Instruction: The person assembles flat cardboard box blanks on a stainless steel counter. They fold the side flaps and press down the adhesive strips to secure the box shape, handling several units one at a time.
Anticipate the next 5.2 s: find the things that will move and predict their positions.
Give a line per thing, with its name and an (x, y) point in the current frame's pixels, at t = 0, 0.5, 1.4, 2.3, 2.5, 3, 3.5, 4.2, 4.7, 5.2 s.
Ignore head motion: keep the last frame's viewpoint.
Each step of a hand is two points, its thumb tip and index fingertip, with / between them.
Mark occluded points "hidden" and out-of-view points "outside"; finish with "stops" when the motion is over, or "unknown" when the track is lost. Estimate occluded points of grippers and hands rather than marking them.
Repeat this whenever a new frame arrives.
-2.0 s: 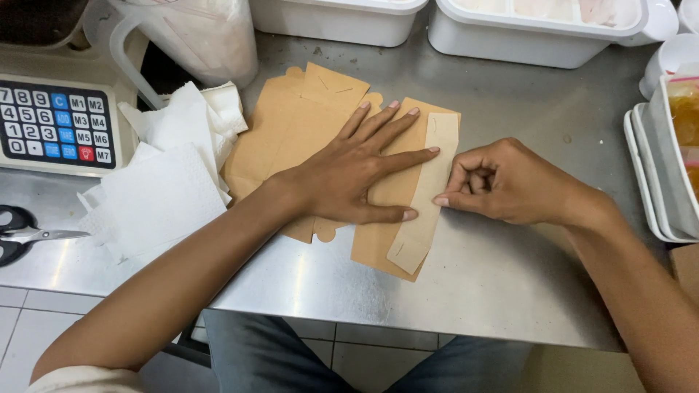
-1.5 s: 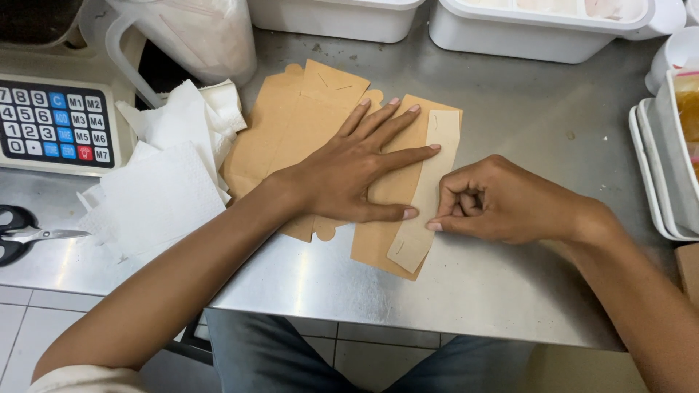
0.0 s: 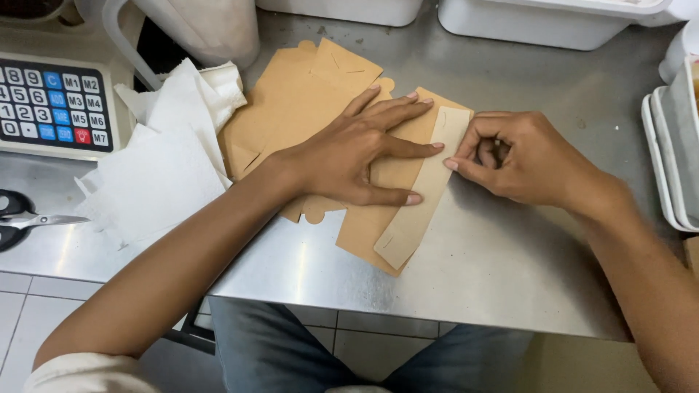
right hand: (451, 164)/(465, 167) (426, 219)/(443, 223) (420, 226)/(433, 230) (467, 148)/(500, 161) (458, 157)/(494, 169) (437, 198)/(474, 205) (423, 233)/(463, 229) (471, 149)/(519, 160) (454, 169)/(501, 179) (436, 197)/(486, 203)

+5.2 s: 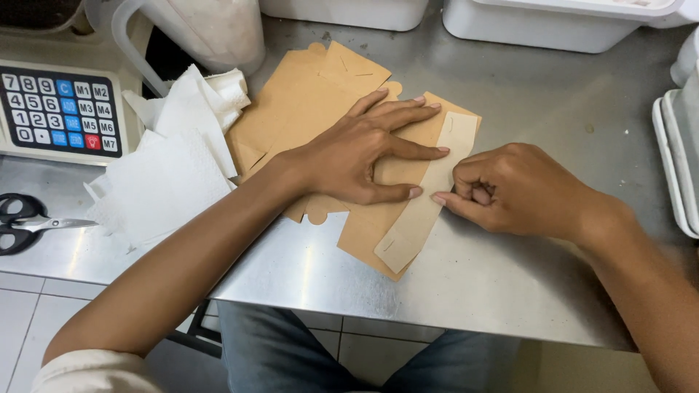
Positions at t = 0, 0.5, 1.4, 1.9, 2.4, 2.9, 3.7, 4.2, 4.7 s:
brown cardboard box blank: (345, 153) (345, 152) (346, 152) (346, 153) (345, 153) (347, 151) (344, 154) (431, 98) (442, 124)
left hand: (417, 195)/(448, 157) (416, 196)/(447, 158) (415, 195)/(446, 158) (416, 196)/(447, 158) (417, 196)/(446, 157) (415, 196)/(447, 157) (402, 163)/(431, 65) (404, 140)/outside (305, 73)/outside
right hand: (440, 200)/(491, 206) (437, 207)/(485, 213) (417, 245)/(464, 247) (478, 142)/(532, 157) (438, 201)/(492, 204) (421, 235)/(472, 235) (428, 171)/(488, 190) (591, 121)/(581, 108) (609, 229)/(548, 233)

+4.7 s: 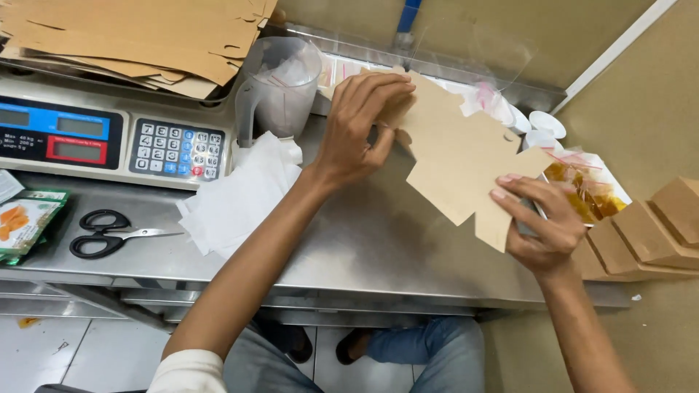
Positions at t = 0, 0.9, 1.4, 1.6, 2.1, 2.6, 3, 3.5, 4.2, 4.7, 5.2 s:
brown cardboard box blank: (446, 147) (383, 188) (379, 184) (381, 186) (378, 186) (375, 189) (376, 188) (379, 188) (378, 189) (373, 184) (371, 192)
left hand: (383, 127)/(410, 90) (435, 216)/(434, 190) (442, 211)/(442, 176) (439, 224)/(438, 181) (423, 233)/(434, 200) (420, 235)/(433, 203) (420, 230)/(434, 202) (425, 223)/(435, 202) (435, 238)/(433, 199) (426, 212)/(439, 204) (424, 235)/(419, 173)
right hand: (516, 194)/(494, 195) (435, 231)/(446, 164) (436, 232)/(435, 167) (438, 236)/(426, 174) (455, 197)/(454, 198) (451, 192)/(446, 196) (439, 212)/(437, 217) (432, 233)/(429, 237) (452, 200)/(447, 199) (436, 200)/(424, 199) (436, 224)/(427, 219)

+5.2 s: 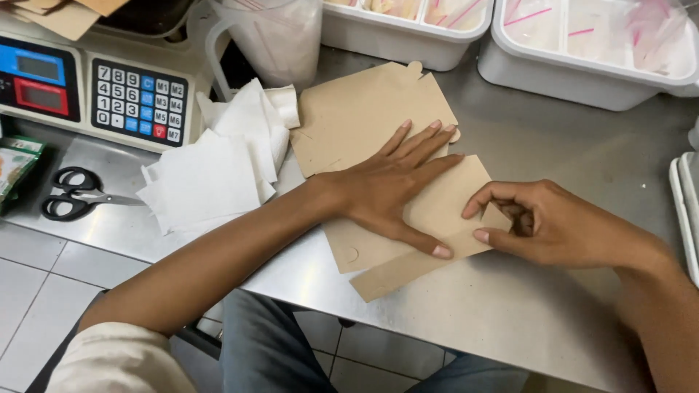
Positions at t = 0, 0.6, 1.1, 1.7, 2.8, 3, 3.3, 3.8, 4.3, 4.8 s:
left hand: (442, 261)/(467, 158) (437, 275)/(475, 166) (448, 282)/(478, 243) (449, 263)/(469, 245) stops
right hand: (477, 238)/(466, 225) (500, 229)/(460, 213) (474, 241)/(458, 215) (475, 238)/(488, 243) (476, 237)/(491, 238) (474, 239)/(488, 243) (476, 248)/(488, 254) (480, 263)/(495, 267) (483, 267)/(497, 270) (476, 242)/(486, 249)

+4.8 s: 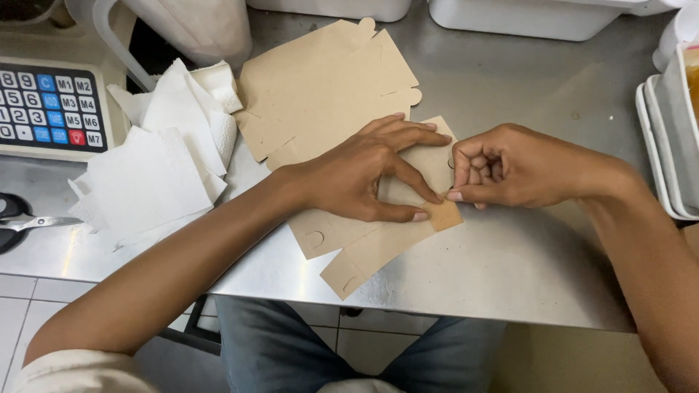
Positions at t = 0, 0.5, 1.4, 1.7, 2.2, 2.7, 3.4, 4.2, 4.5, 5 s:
left hand: (422, 221)/(441, 205) (422, 220)/(441, 205) (423, 221)/(443, 204) (423, 220)/(441, 205) (423, 219)/(440, 206) (422, 220)/(439, 207) (310, 284)/(415, 166) (369, 277)/(424, 167) (376, 271)/(423, 141) (353, 259)/(424, 142)
right hand: (450, 201)/(461, 206) (457, 216)/(471, 223) (447, 197)/(491, 210) (450, 211)/(487, 220) (458, 222)/(492, 225) (459, 213)/(486, 223) (456, 209)/(477, 220) (456, 216)/(489, 207) (414, 214)/(448, 207) (365, 262)/(381, 241)

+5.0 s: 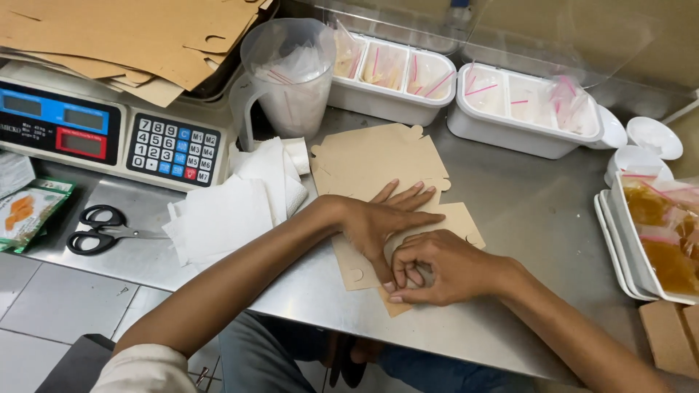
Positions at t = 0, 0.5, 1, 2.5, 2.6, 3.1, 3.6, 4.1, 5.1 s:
right hand: (394, 301)/(407, 286) (399, 303)/(406, 290) (384, 305)/(405, 290) (397, 302)/(402, 288) (398, 305)/(402, 289) (401, 310)/(406, 290) (395, 294)/(398, 278) (396, 299)/(401, 279) (394, 282)/(399, 275)

